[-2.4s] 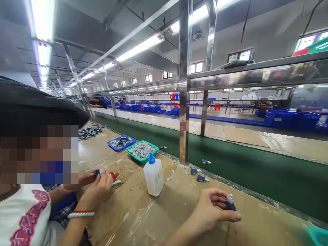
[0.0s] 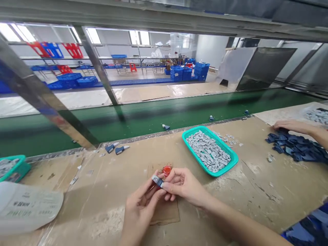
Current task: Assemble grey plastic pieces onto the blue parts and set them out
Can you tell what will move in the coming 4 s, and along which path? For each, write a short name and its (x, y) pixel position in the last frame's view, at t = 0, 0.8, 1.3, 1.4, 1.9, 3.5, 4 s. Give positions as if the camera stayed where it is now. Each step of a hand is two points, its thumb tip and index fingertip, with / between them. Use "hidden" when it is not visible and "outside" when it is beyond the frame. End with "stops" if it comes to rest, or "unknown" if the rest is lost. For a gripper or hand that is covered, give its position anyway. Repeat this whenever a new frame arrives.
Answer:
blue plastic part with pale tip: (158, 181) (136, 129) (127, 130) stops
blue plastic part with pale tip: (166, 127) (166, 127) (155, 121) (157, 118) (122, 182) (133, 191) (143, 192)
small grey plastic piece: hidden hidden hidden (198, 143) (177, 165) (164, 181) (164, 186)
left hand: (163, 191)/(159, 173) (140, 131)/(140, 123) (152, 124)/(149, 124) (153, 125)/(151, 124) (137, 174)/(133, 168) (160, 186)/(153, 182) (161, 189)/(159, 184)
right hand: (162, 185)/(166, 187) (200, 153)/(199, 151) (201, 145)/(197, 144) (200, 144)/(195, 143) (176, 170)/(175, 167) (165, 180)/(170, 181) (163, 186)/(170, 185)

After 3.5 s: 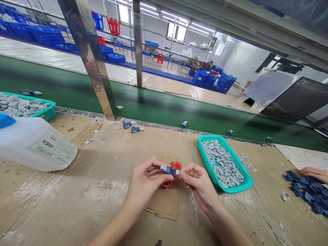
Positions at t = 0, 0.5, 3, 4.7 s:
blue plastic part with pale tip: (169, 170) (174, 176) (7, 86) (7, 86)
blue plastic part with pale tip: (184, 124) (184, 124) (130, 161) (161, 172)
small grey plastic piece: hidden hidden (202, 173) (175, 170)
left hand: (174, 177)/(166, 169) (174, 180)/(174, 174) (136, 159)/(138, 152) (166, 177)/(163, 169)
right hand: (180, 173)/(183, 176) (176, 177)/(181, 179) (204, 174)/(201, 180) (178, 170)/(179, 173)

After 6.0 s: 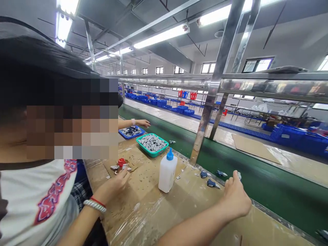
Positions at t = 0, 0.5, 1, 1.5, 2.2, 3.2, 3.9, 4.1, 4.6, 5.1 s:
blue plastic part with pale tip: (238, 176) (219, 158) (204, 144) stops
blue plastic part with pale tip: (221, 174) (221, 174) (235, 185) (253, 199) (294, 234) outside outside outside (265, 168) (249, 165)
blue plastic part with pale tip: (303, 204) (303, 204) (303, 204) (303, 204) (303, 204) (303, 204) (303, 204) (303, 204) (303, 204) (278, 209)
left hand: (250, 196)/(239, 172) (243, 179)/(241, 170) (218, 160)/(215, 156) (234, 197)/(228, 190) (258, 232)/(248, 216) outside/(267, 245) outside outside (239, 173)/(239, 167) (221, 158)/(218, 154)

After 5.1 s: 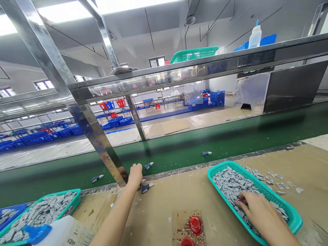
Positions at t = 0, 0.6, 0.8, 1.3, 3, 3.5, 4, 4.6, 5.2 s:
blue plastic part with pale tip: (154, 202) (154, 223) (159, 226) (162, 233) hidden hidden hidden (156, 214) (165, 221)
blue plastic part with pale tip: (207, 153) (207, 153) (207, 153) (207, 153) (207, 153) (161, 163) (172, 169) (173, 179) (173, 179)
small grey plastic piece: hidden (223, 199) (213, 205) (198, 218) hidden hidden hidden hidden hidden
small grey plastic piece: hidden hidden hidden hidden hidden hidden hidden (232, 181) (198, 218)
left hand: (147, 164)/(144, 162) (158, 222)/(155, 209) (163, 230)/(160, 219) (168, 237)/(164, 228) unknown
right hand: (237, 199)/(240, 203) (222, 201)/(219, 195) (213, 210)/(213, 205) (199, 219)/(203, 221) (308, 199)/(295, 198) (254, 206)/(252, 209) (241, 194)/(238, 191) (234, 181)/(229, 179) (198, 218)/(203, 222)

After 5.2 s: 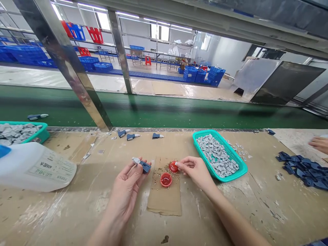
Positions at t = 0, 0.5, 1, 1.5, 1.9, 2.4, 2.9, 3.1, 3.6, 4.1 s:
blue plastic part with pale tip: (142, 165) (155, 168) (165, 177) (161, 175) (118, 141) (139, 122) (127, 122) stops
blue plastic part with pale tip: (157, 136) (157, 136) (157, 136) (157, 136) (157, 136) (157, 136) (162, 139) (157, 151) (147, 159) (147, 166)
small grey plastic piece: (177, 163) (177, 164) (169, 176) (170, 177) hidden hidden hidden hidden hidden hidden
left hand: (142, 166)/(140, 159) (155, 170)/(151, 163) (167, 178)/(161, 170) (173, 183)/(166, 164) (146, 140)/(145, 128) (156, 123)/(155, 115) (164, 143)/(162, 140) (158, 153)/(157, 148) (152, 165)/(147, 157) (156, 169)/(151, 165)
right hand: (177, 163)/(179, 166) (176, 164)/(179, 168) (169, 177)/(173, 179) (173, 178)/(177, 174) (214, 154)/(212, 152) (215, 156)/(209, 156) (220, 156)/(213, 154) (219, 151)/(213, 148) (180, 161)/(180, 165) (176, 164)/(179, 167)

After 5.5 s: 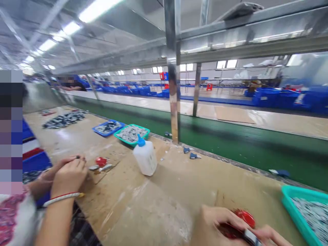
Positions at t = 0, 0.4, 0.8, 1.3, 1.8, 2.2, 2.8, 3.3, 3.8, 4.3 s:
blue plastic part with pale tip: (250, 237) (245, 178) (230, 138) (224, 136) (208, 136) stops
blue plastic part with pale tip: (281, 173) (281, 173) (281, 173) (281, 173) (270, 150) (294, 150) (239, 208) (225, 210) (248, 225) (264, 237)
small grey plastic piece: hidden hidden hidden hidden hidden outside (260, 208) (250, 207) (263, 215) (259, 235)
left hand: outside/(247, 230) (238, 177)/(242, 170) (229, 141)/(226, 138) (218, 141)/(217, 136) (237, 147)/(234, 143) (233, 141)/(230, 138) (212, 198)/(204, 187) (219, 215)/(207, 198) (238, 227)/(228, 210) (252, 240)/(244, 221)

